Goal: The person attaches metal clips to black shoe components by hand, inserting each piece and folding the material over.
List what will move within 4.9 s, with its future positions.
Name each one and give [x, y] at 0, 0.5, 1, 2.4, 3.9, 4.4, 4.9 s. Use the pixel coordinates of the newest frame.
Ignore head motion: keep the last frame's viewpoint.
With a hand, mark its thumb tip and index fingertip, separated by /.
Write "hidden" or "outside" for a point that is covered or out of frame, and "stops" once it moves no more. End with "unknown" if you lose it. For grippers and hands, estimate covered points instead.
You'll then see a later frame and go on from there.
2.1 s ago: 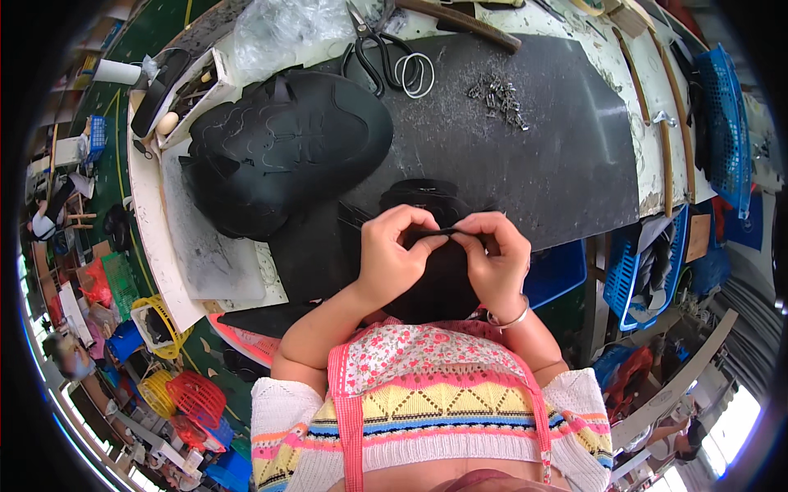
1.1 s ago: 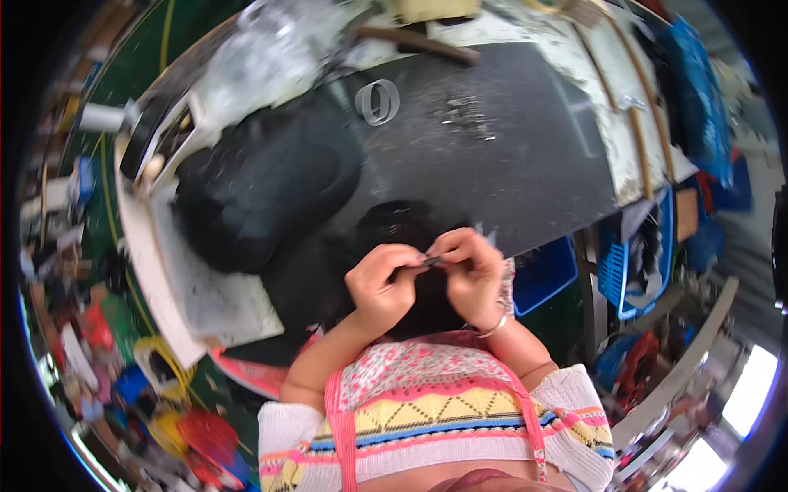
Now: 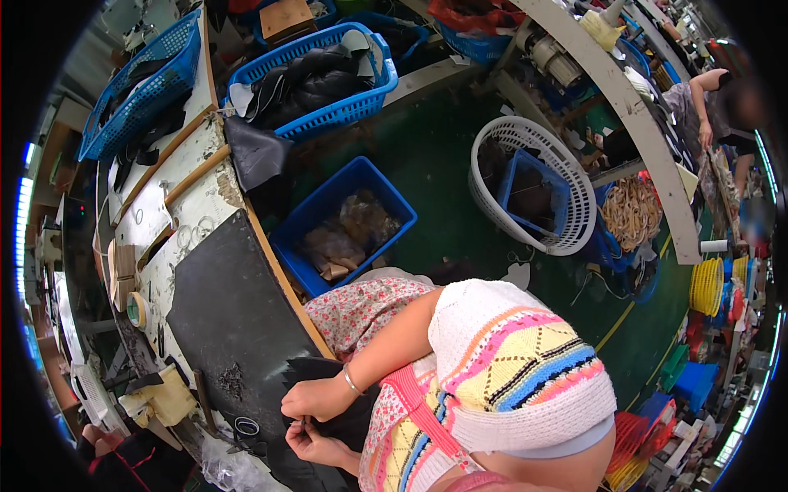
black shoe upper: [348, 426] [352, 414] [360, 397] [314, 478] hidden [310, 474] [310, 474]
left hand: [302, 421]/[295, 422] [304, 413]/[297, 413] [316, 413]/[310, 415] [331, 442]/[304, 450] [333, 427]/[336, 420] [338, 424]/[343, 419] [359, 415]/[355, 411]
right hand: [311, 416]/[305, 415] [315, 412]/[307, 407] [318, 416]/[312, 414] [253, 383]/[248, 383] [323, 418]/[330, 419] [336, 416]/[349, 415] [347, 403]/[352, 404]

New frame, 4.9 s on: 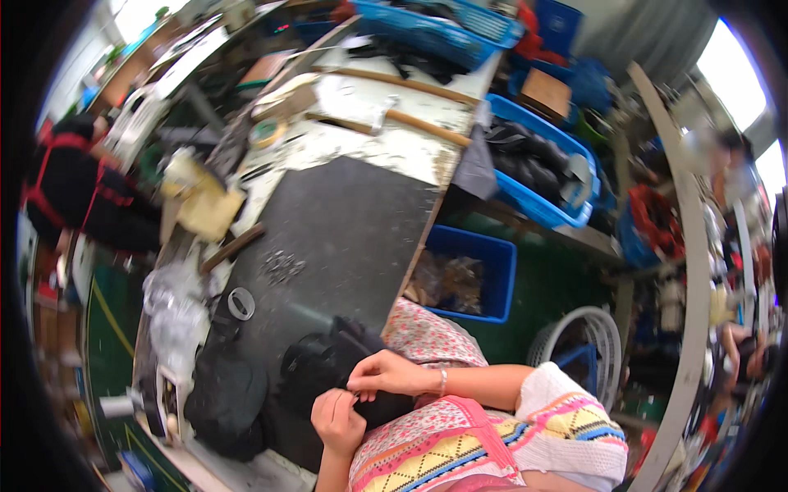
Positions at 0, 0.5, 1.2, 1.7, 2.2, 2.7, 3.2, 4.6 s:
black shoe upper: [347, 381] [347, 381] [347, 381] [364, 396] [362, 399] [368, 398] [367, 386] [361, 385]
small metal clip: hidden [361, 384] [358, 403] [328, 376] [329, 374] [333, 378] [338, 354] hidden
left hand: [346, 401]/[351, 396] [365, 390]/[352, 382] [361, 409]/[351, 406] [314, 383]/[308, 383] [313, 381]/[311, 381] [335, 385]/[319, 385] [325, 354]/[324, 349] [312, 360]/[304, 362]
right hand: [351, 385]/[350, 389] [357, 373]/[354, 376] [352, 392]/[352, 399] [335, 373]/[331, 374] [334, 370]/[328, 370] [340, 367]/[334, 335] [342, 340]/[342, 335] [316, 361]/[321, 353]

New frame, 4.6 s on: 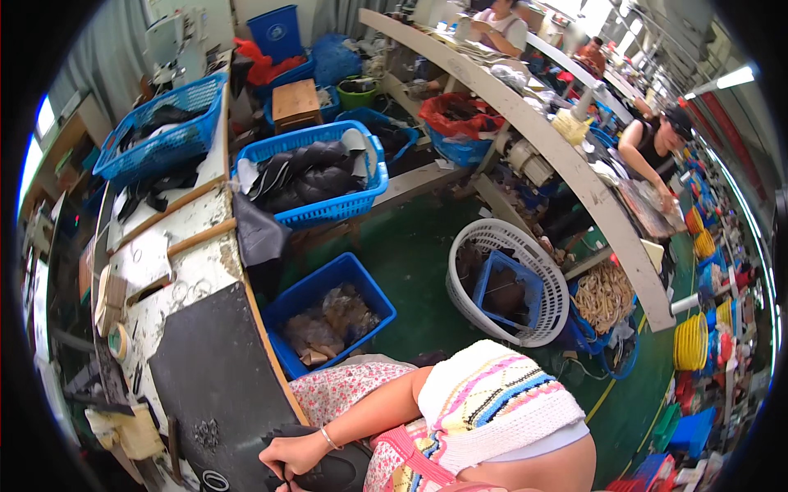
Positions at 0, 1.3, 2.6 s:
left hand: [287, 478]/[285, 485] [301, 472]/[297, 477] [300, 478]/[294, 480]
right hand: [288, 478]/[283, 470] [299, 455]/[297, 457] [300, 466]/[294, 466]

